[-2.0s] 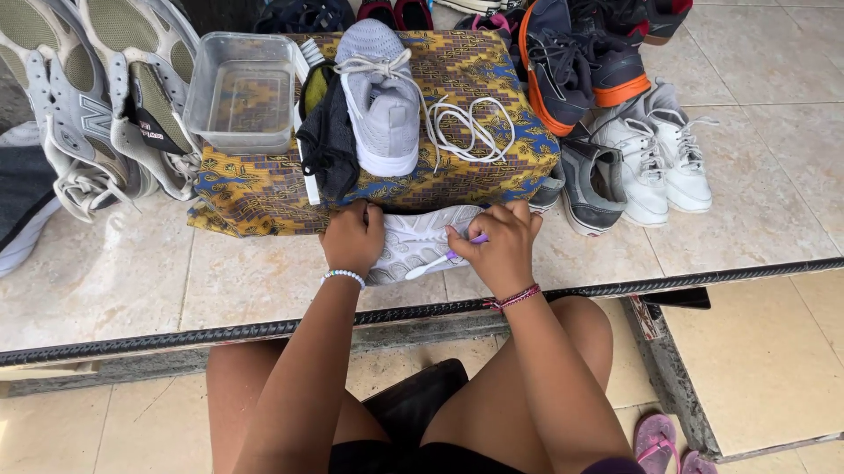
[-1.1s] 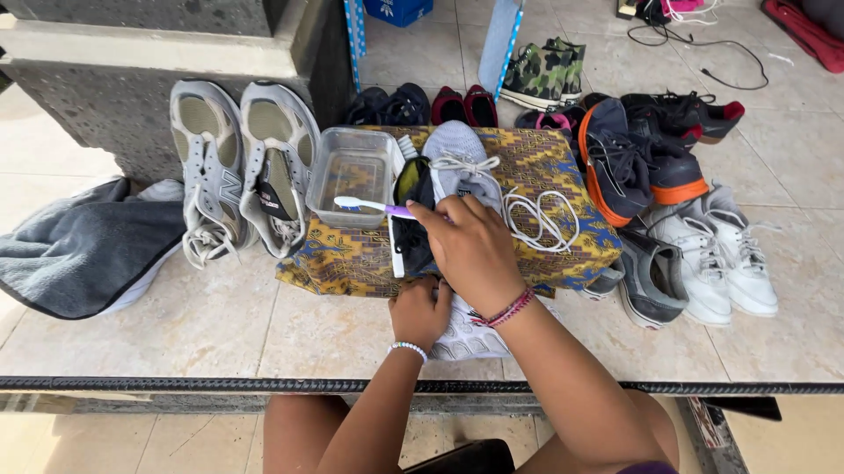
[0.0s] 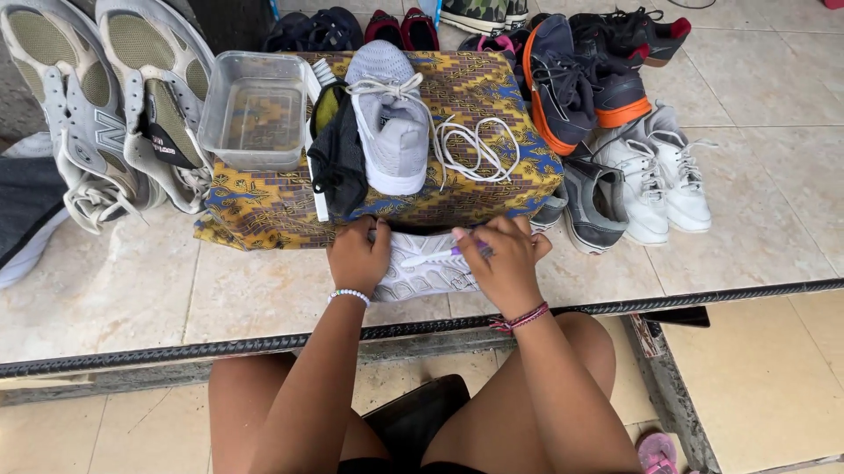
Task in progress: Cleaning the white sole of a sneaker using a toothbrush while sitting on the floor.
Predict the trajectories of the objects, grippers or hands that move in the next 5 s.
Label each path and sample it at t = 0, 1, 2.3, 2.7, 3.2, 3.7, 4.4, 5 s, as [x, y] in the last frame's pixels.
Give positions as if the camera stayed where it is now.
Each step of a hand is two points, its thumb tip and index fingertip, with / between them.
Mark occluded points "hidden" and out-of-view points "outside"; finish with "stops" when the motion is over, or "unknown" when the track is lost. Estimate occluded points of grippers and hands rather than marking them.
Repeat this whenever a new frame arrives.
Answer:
purple and white toothbrush: [452, 253] [446, 250] [442, 277] [466, 269] [447, 284] [452, 259] stops
left hand: [382, 222]/[381, 237] [381, 233]/[380, 247] stops
right hand: [460, 234]/[471, 251] [429, 246]/[455, 249] [419, 271]/[443, 279] [454, 251]/[481, 264] [421, 279]/[450, 283] [430, 245]/[458, 258] [428, 250]/[451, 259] [423, 250]/[453, 264]

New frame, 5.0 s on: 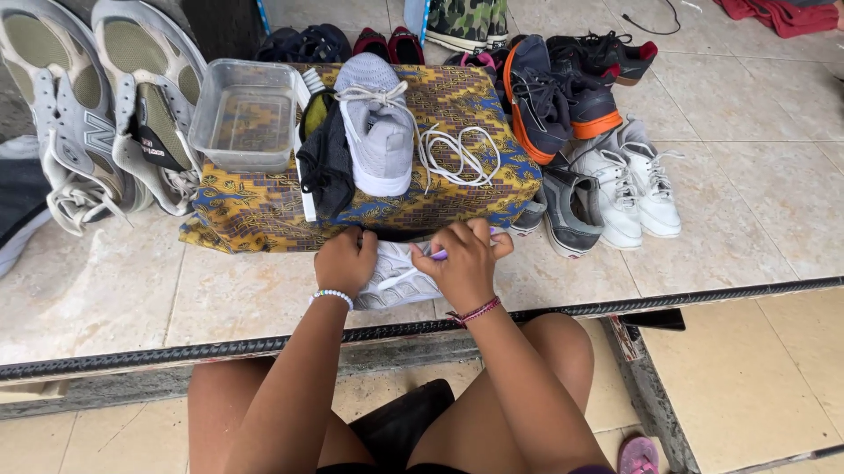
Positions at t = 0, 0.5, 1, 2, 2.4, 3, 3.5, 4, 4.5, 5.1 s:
purple and white toothbrush: [434, 258] [442, 247] [430, 261] [431, 261] [431, 265] [445, 256] [438, 270] [444, 264] [451, 262] [454, 258]
right hand: [409, 245]/[438, 259] [415, 231]/[442, 248] [410, 254]/[430, 260] [408, 250]/[439, 256] [402, 263]/[437, 262] [424, 244]/[454, 256] [414, 261]/[446, 267] [423, 254]/[450, 265] [435, 244]/[457, 265] [431, 237]/[460, 260]

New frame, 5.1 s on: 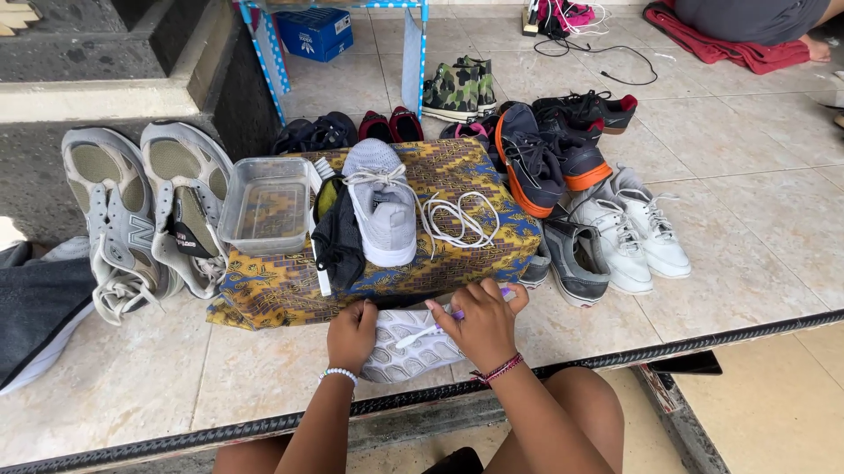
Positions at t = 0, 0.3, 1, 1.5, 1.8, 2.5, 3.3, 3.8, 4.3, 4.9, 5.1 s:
purple and white toothbrush: [451, 319] [456, 313] [438, 331] [424, 336] [410, 336] [430, 357] [404, 337] [397, 335] [391, 342] [419, 351] [418, 341]
left hand: [368, 304]/[369, 333] [369, 305]/[371, 334] [371, 305]/[377, 315] [371, 304]/[375, 314] [383, 303]/[377, 326] [384, 308]/[373, 329] [381, 304]/[375, 328] [374, 308]/[374, 323] [371, 306]/[372, 321] stops
right hand: [427, 300]/[458, 321] [434, 309]/[460, 300] [447, 344]/[442, 311] [433, 366]/[419, 328] [418, 361]/[410, 331] [441, 377]/[424, 325] [415, 360]/[398, 330] [407, 359]/[395, 327] [403, 362]/[390, 335] [426, 364]/[409, 340] [428, 356]/[408, 331]

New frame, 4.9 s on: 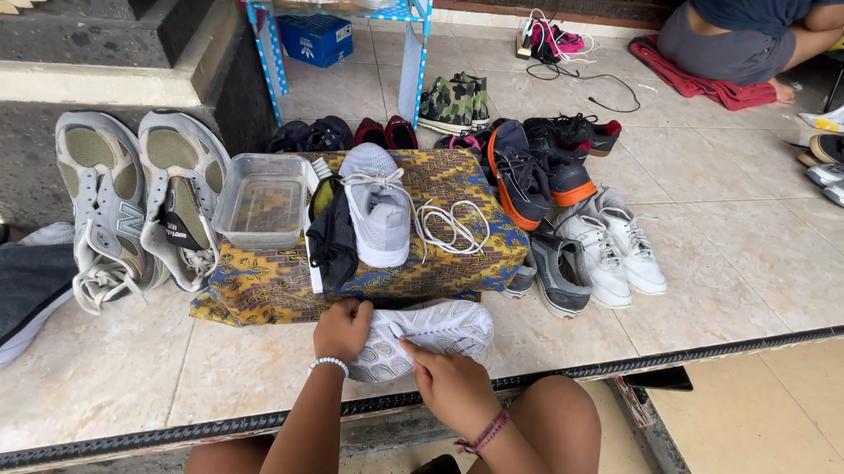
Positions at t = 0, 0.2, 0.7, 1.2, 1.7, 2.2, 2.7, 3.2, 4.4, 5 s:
purple and white toothbrush: [413, 352] [412, 341] [421, 341] [417, 363] [403, 342] [400, 340] [413, 350] [426, 333] [399, 339] [391, 331]
left hand: [366, 306]/[366, 322] [365, 305]/[365, 316] [369, 305]/[364, 301] [372, 302]/[373, 308] [373, 301]/[376, 308] [375, 299]/[375, 308] [375, 296]/[375, 308] [378, 300]/[375, 313] [354, 306]/[356, 311] [360, 304]/[362, 318]
right hand: [419, 364]/[403, 341] [421, 356]/[403, 332] [433, 366]/[419, 331] [431, 378]/[408, 350] [413, 374]/[406, 331] [407, 378]/[402, 333] [423, 386]/[417, 344] [429, 368]/[427, 323] [404, 373]/[398, 332] [400, 360]/[395, 319]

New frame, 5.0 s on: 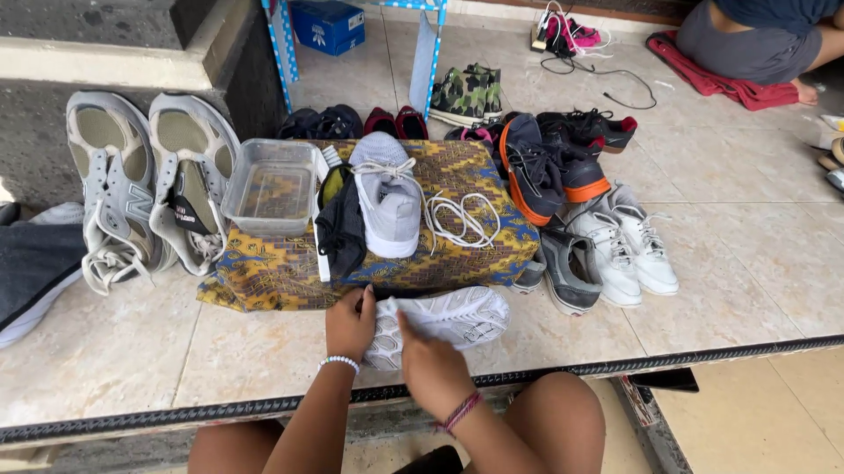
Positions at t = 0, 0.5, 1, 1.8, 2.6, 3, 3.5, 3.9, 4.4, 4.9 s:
purple and white toothbrush: [400, 320] [390, 315] [411, 338] [330, 203] [380, 263] [427, 333] [432, 331] [419, 336] [427, 339] [418, 333]
left hand: [368, 292]/[370, 306] [371, 300]/[370, 313] [370, 297]/[372, 311] [365, 292]/[366, 310] [363, 292]/[369, 311] [373, 302]/[373, 319] [375, 299]/[374, 321] [372, 297]/[368, 325] [364, 297]/[358, 326] [363, 292]/[359, 324]
right hand: [408, 348]/[403, 308] [398, 350]/[395, 305] [407, 350]/[400, 310] [361, 223]/[350, 205] [401, 285]/[389, 257] [443, 345]/[436, 338] [448, 338]/[439, 333] [435, 343]/[428, 337] [442, 344]/[436, 340] [433, 339]/[424, 334]

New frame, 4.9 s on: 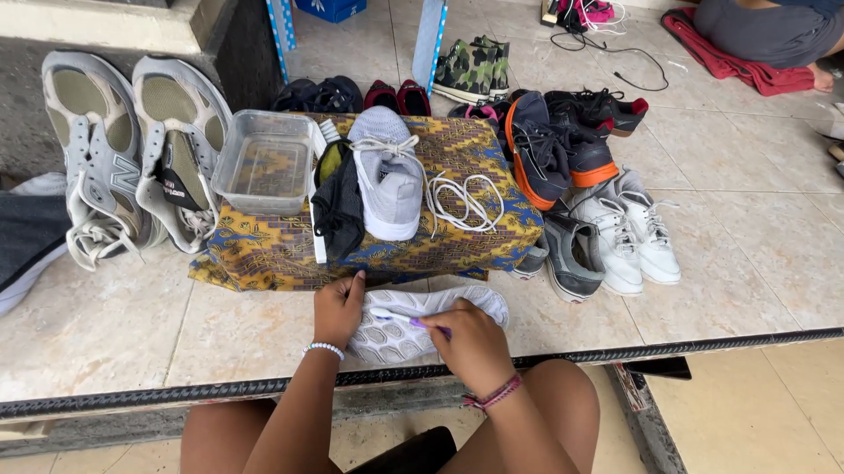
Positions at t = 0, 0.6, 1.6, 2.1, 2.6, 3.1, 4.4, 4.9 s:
purple and white toothbrush: [417, 321] [422, 330] [401, 325] [421, 330] [444, 330] [411, 327] [435, 332] [446, 320]
left hand: [360, 276]/[355, 308] [357, 273]/[355, 310] [354, 269]/[352, 314] [357, 269]/[352, 311] [356, 267]/[352, 310] [361, 268]/[354, 308] [397, 289]/[383, 309] [399, 289]/[383, 310]
right hand: [432, 328]/[423, 323] [445, 339]/[436, 337] [416, 334]/[409, 329] [440, 337]/[432, 335] [465, 339]/[457, 335] [428, 335]/[422, 332] [455, 333]/[460, 331] [462, 323]/[483, 322]

